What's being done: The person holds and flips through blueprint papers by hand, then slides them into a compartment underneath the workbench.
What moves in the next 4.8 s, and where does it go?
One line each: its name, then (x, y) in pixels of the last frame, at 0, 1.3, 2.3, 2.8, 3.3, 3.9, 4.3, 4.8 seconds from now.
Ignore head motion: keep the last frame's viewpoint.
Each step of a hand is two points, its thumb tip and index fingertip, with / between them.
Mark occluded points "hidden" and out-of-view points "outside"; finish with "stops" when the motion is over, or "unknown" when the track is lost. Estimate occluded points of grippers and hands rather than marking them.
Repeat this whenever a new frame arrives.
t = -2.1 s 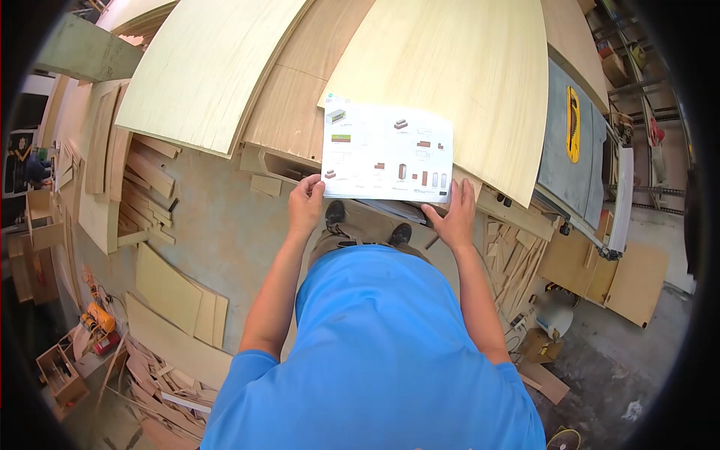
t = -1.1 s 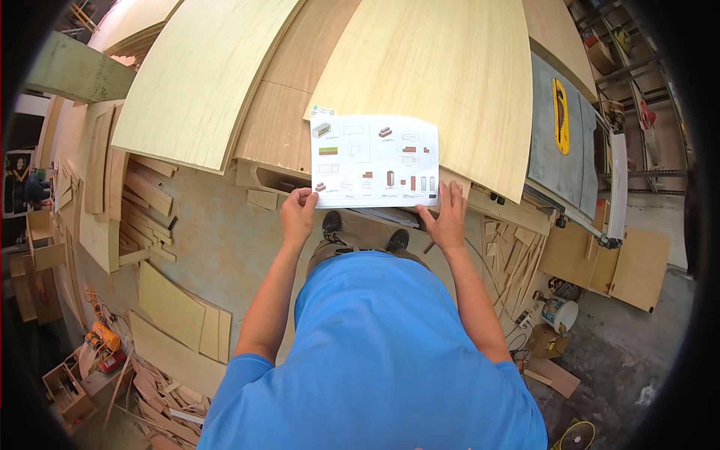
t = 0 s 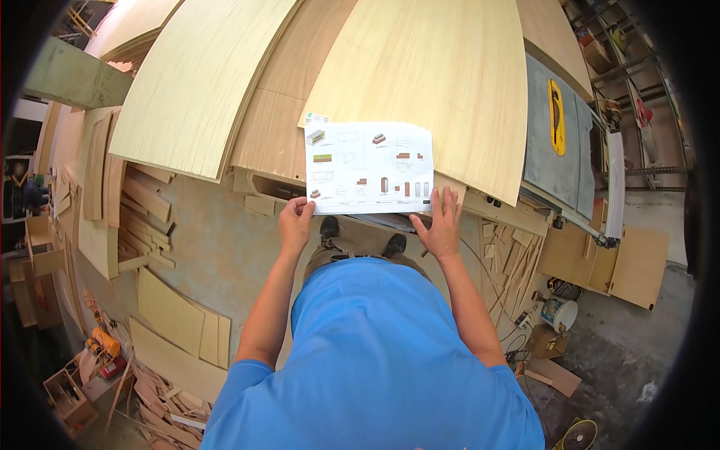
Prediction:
left hand: (311, 202)/(308, 201) (310, 196)/(301, 192) (189, 141)/(187, 145) (184, 134)/(177, 137) (183, 132)/(174, 138) stops
right hand: (414, 218)/(437, 191) (420, 216)/(442, 192) (423, 199)/(448, 190) (422, 198)/(447, 191) (421, 206)/(450, 191) stops

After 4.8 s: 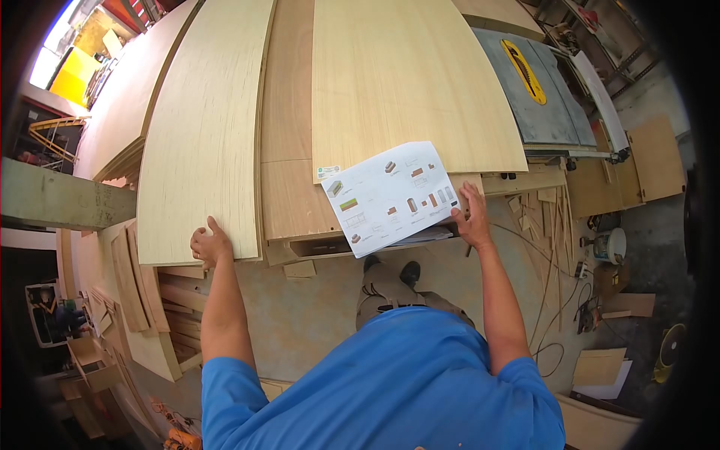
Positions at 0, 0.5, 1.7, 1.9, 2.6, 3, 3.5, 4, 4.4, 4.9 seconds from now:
stapled white blueprint papers: (390, 197) (391, 197) (417, 200) (417, 200) (417, 200) (417, 200) (417, 200) (388, 199) stops

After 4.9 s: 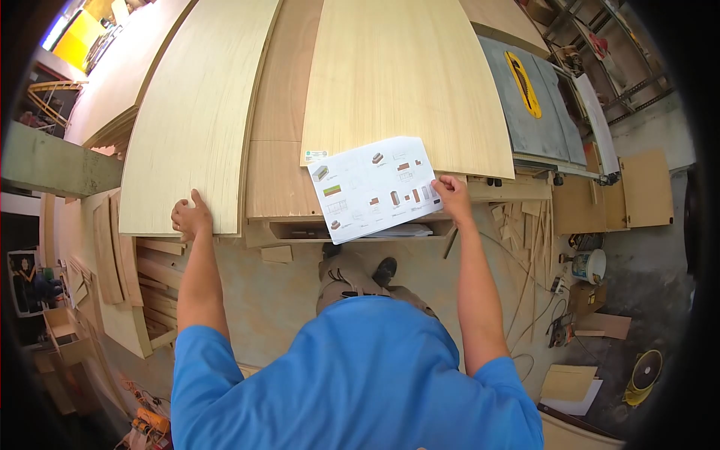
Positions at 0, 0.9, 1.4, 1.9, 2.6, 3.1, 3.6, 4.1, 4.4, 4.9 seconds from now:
left hand: (195, 192)/(184, 203) (316, 187)/(301, 178) (318, 179)/(315, 173) (317, 180)/(321, 178) (316, 177)/(321, 176) (317, 178)/(321, 177) (316, 180)/(319, 181) (311, 178)/(317, 178) (312, 176)/(321, 176) (309, 171)/(317, 172)
right hand: (433, 183)/(440, 179) (433, 189)/(439, 189) (434, 196)/(433, 196) (434, 218)/(425, 219) (434, 229)/(425, 229) (432, 230)/(425, 227) (431, 219)/(430, 225) (459, 206)/(448, 206) (468, 200)/(458, 205) (472, 198)/(468, 201)

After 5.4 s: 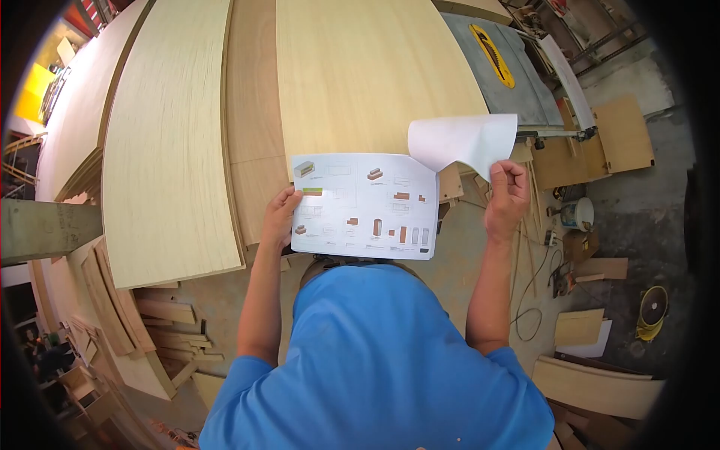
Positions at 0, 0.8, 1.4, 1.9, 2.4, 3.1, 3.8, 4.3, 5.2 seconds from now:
stapled white blueprint papers: (366, 206) (352, 207) (355, 207) (357, 207) (380, 241) (369, 219) stops
left hand: (299, 192)/(306, 190) (294, 200)/(301, 198) (295, 199)/(302, 197) (309, 207)/(306, 197) (329, 242)/(326, 234) (310, 217)/(317, 214) stops
right hand: (496, 170)/(498, 162) (403, 241)/(396, 234) (411, 224)/(430, 206) (409, 224)/(422, 204) (440, 226)/(432, 216) (434, 222)/(436, 233) stops

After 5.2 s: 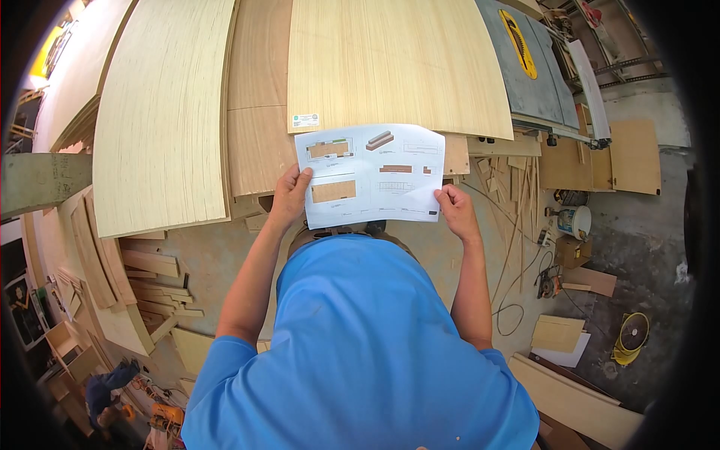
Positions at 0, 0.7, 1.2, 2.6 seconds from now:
stapled white blueprint papers: (370, 175) (370, 176) (386, 172) (411, 188)
left hand: (310, 169)/(318, 166) (311, 170)/(319, 167) (325, 189)/(329, 191) (374, 188)/(375, 182)
right hand: (438, 192)/(439, 203) (436, 194)/(438, 203) (444, 193)/(439, 190) (449, 208)/(443, 210)

